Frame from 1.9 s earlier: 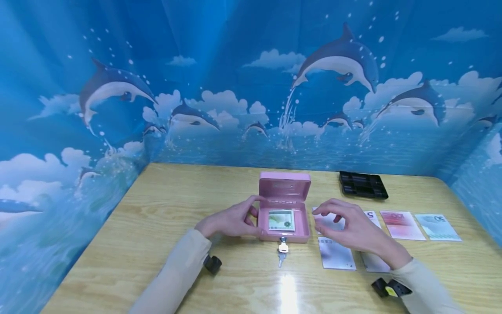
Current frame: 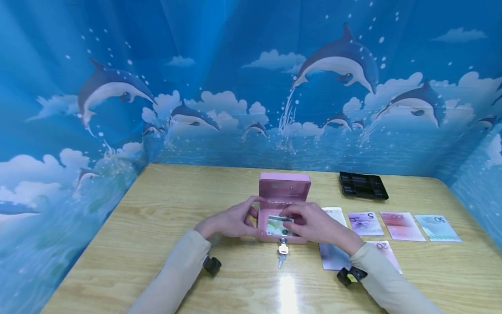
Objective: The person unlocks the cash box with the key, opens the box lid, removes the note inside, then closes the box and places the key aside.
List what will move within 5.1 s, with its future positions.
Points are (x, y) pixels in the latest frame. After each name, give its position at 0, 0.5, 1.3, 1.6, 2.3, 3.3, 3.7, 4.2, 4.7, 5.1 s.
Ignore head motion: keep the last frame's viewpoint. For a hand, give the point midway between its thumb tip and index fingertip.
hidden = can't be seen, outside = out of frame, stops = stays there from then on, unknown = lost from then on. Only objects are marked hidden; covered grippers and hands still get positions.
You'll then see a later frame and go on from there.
green folded banknote: (278, 226) (278, 227) (280, 225) (279, 218) (283, 215) (295, 216) (305, 216) (320, 217) (340, 218) (355, 222)
right hand: (281, 222) (281, 222) (281, 220) (283, 215) (286, 211) (299, 211) (310, 210) (326, 212) (347, 213) (362, 215)

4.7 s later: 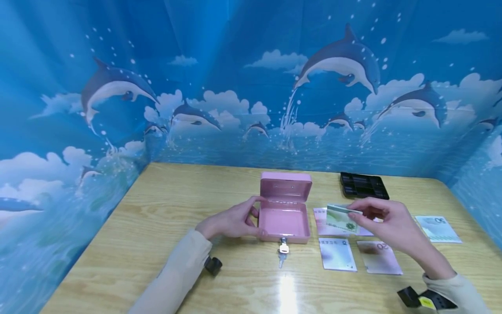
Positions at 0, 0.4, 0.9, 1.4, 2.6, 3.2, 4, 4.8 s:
green folded banknote: (341, 218) (356, 222) (369, 227) (383, 232) (420, 253) (424, 259) (422, 261) (419, 263)
right hand: (348, 212) (362, 215) (375, 219) (388, 223) (423, 240) (424, 245) (423, 248) (415, 225)

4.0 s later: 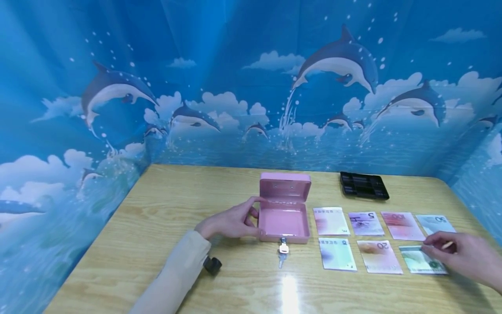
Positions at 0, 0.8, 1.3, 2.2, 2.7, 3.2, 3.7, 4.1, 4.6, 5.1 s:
black plastic coin tray: (364, 186) (364, 186) (364, 186) (364, 186) (364, 186) (357, 186) (356, 186) (356, 187) (355, 188) (347, 194)
right hand: (423, 248) (415, 224) (399, 209) (378, 195) (368, 188) (362, 188) (361, 190) (362, 191) (360, 193) (352, 201)

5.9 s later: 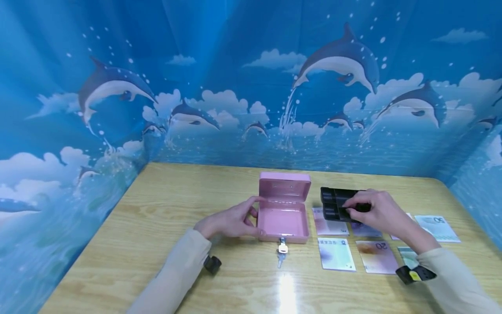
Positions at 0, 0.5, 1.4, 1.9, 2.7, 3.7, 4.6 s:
black plastic coin tray: (340, 204) (332, 212) (311, 216) (301, 216) (284, 216) (279, 217) (286, 222)
left hand: (265, 216) (265, 216) (263, 216) (262, 216) (260, 216) (260, 216) (255, 197)
right hand: (345, 211) (337, 219) (317, 222) (306, 221) (287, 220) (281, 223) (303, 207)

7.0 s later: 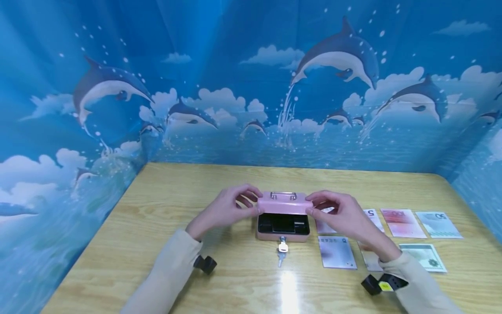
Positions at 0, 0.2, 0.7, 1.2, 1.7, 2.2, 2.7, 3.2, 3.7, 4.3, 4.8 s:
small silver keys on a ring: (282, 250) (282, 250) (282, 250) (282, 250) (282, 250) (282, 250) (282, 250) (281, 252) (280, 253) (281, 258) (278, 261)
left hand: (262, 203) (262, 207) (263, 216) (261, 224) (260, 223) (263, 210) stops
right hand: (307, 206) (306, 210) (305, 219) (305, 227) (305, 228) (302, 240) (287, 252) (281, 252) stops

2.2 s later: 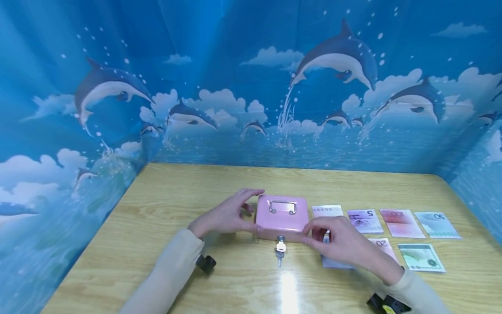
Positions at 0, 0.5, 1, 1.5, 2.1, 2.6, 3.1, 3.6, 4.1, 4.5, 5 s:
small silver keys on a ring: (281, 250) (281, 250) (280, 252) (280, 253) (281, 257) (278, 260) (278, 260) (283, 249) stops
right hand: (302, 240) (287, 252) (281, 252) (282, 252) (281, 253) (283, 255) (283, 255) (285, 256) stops

